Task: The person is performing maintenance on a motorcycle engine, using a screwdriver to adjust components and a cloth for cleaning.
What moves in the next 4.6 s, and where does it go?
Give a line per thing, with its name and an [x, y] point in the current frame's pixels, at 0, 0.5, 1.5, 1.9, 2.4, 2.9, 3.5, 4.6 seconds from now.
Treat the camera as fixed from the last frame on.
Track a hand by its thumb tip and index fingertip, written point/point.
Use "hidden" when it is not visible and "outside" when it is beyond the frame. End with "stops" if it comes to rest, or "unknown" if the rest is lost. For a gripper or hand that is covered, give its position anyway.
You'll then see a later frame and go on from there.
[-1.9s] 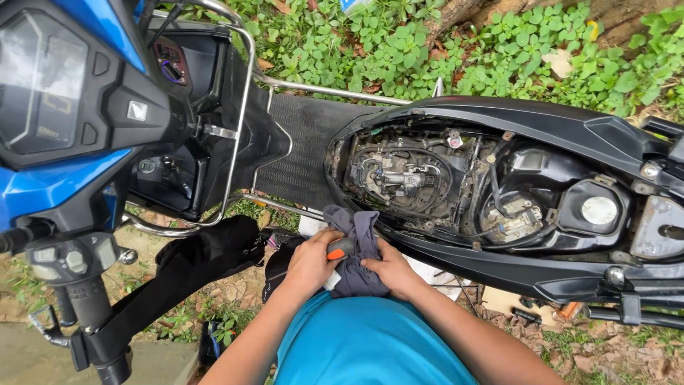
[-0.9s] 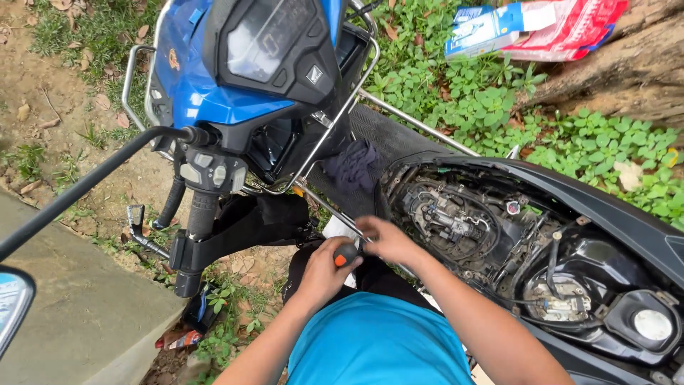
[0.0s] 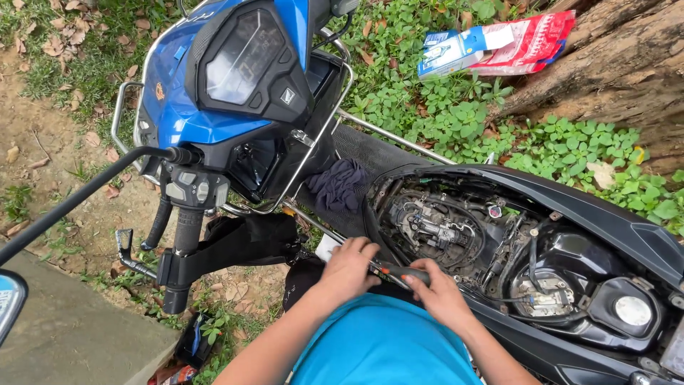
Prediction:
screwdriver with black and orange handle: [393, 273] [427, 277] [553, 322] [570, 318] [555, 257] [490, 255] [486, 262] [482, 254]
left hand: [378, 284]/[377, 247] [234, 213]/[167, 201] [218, 206]/[159, 180] [207, 217]/[147, 196] [209, 216]/[143, 193] [205, 217]/[150, 196] [202, 217]/[145, 201] [204, 217]/[153, 202]
right hand: [409, 277]/[410, 270] [428, 285]/[430, 273] [539, 320]/[554, 320] [560, 308]/[577, 321] [550, 250]/[559, 246] [492, 258]/[495, 251] [485, 264]/[490, 258] [475, 256]/[487, 255]

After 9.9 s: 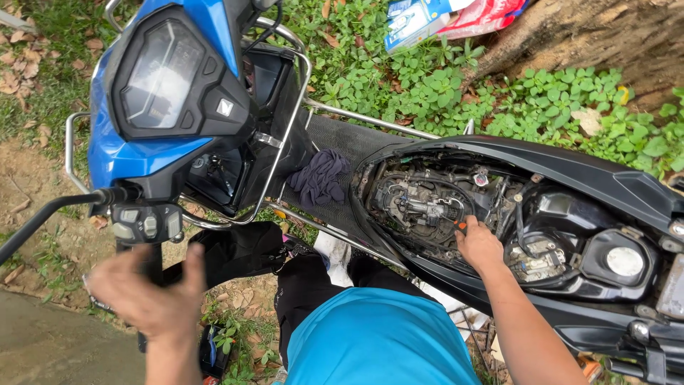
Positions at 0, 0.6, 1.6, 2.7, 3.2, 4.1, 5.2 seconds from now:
screwdriver with black and orange handle: [461, 225] [463, 230] [463, 231] [457, 216] [437, 225] [401, 221] [394, 379]
left hand: [198, 247]/[141, 248] [334, 277]/[328, 267] [324, 270]/[316, 264] [323, 252]/[317, 249] [347, 197]/[341, 188] [185, 299]/[104, 275] [168, 297]/[167, 289]
right hand: [458, 231]/[466, 224] [461, 237]/[471, 228] [461, 237]/[472, 229] [454, 222]/[466, 215] [433, 234]/[440, 221] [398, 233]/[406, 213] outside

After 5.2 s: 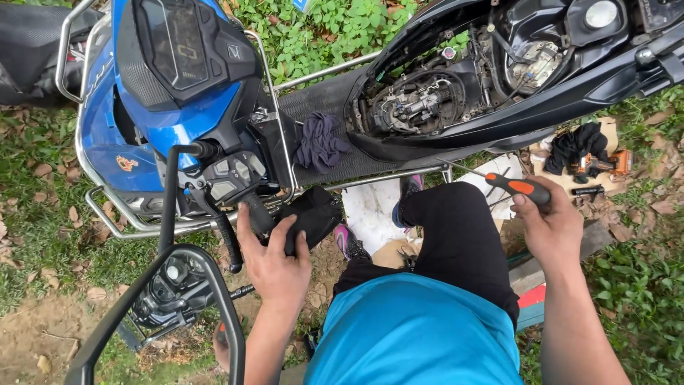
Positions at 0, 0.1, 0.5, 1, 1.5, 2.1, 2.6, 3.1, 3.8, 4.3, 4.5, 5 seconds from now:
screwdriver with black and orange handle: [507, 184] [506, 191] [459, 181] [426, 179] [438, 191] [458, 194] [448, 167] [392, 36] outside stops
left hand: [295, 230]/[293, 218] [297, 232]/[292, 220] [297, 232]/[289, 220] [298, 231]/[288, 217] [299, 231]/[289, 218] [299, 234]/[291, 223] [310, 231]/[296, 215] [299, 219]/[225, 243] [313, 235]/[230, 248] [311, 241]/[241, 245] [308, 241]/[239, 245] [309, 241]/[247, 247]
right hand: [518, 197]/[530, 180] [519, 203]/[528, 186] [469, 190]/[477, 174] [434, 189]/[440, 172] [445, 199]/[452, 184] [466, 206]/[473, 188] [453, 177]/[459, 159] [381, 39]/[379, 27] outside stops

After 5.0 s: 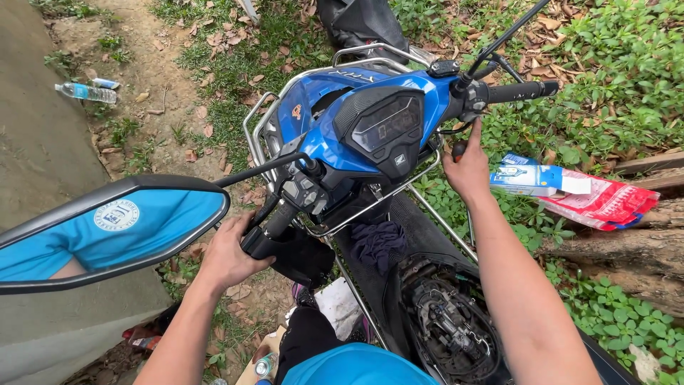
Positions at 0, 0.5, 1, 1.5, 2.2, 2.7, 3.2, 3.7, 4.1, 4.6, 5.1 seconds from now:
screwdriver with black and orange handle: [458, 151] [459, 151] [457, 152] [459, 152] [462, 152] [461, 153] [456, 278] [473, 358] [470, 363] [463, 356] [459, 350]
left hand: [271, 266]/[252, 216] [271, 266]/[252, 214] [271, 267]/[253, 214] [272, 266]/[254, 214] [270, 266]/[254, 214] [274, 262]/[246, 201] [279, 266]/[250, 204] [328, 200]/[279, 172] [318, 213]/[280, 180] [305, 200]/[285, 182] [311, 203]/[282, 172]
right hand: [447, 157]/[478, 124] [447, 158]/[479, 123] [445, 157]/[478, 121] [447, 156]/[478, 119] [450, 154]/[476, 121] [448, 158]/[476, 122] [443, 281]/[447, 259] [461, 359]/[466, 348] [459, 363]/[463, 357] [452, 357]/[456, 353] [448, 350]/[452, 347]

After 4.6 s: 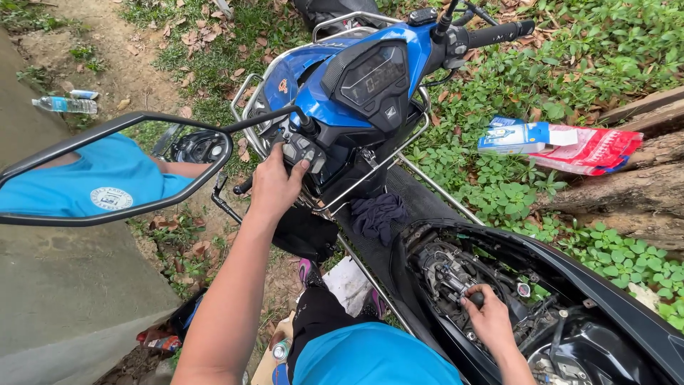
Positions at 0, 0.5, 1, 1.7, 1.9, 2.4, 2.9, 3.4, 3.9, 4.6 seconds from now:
screwdriver with black and orange handle: [473, 298] [469, 293] [461, 281] [464, 178] [470, 103] hidden hidden hidden hidden hidden
left hand: [304, 160]/[282, 147] [310, 163]/[279, 138] [310, 163]/[275, 140] [313, 164]/[279, 139] [315, 167]/[282, 141] stops
right hand: [463, 301]/[467, 297] [458, 295]/[462, 292] [450, 283]/[452, 277] [447, 167]/[448, 169] [451, 94]/[454, 95] [445, 51]/[468, 59] [452, 53]/[465, 59] [450, 52]/[466, 58] [454, 55]/[460, 60] [456, 52]/[470, 56]

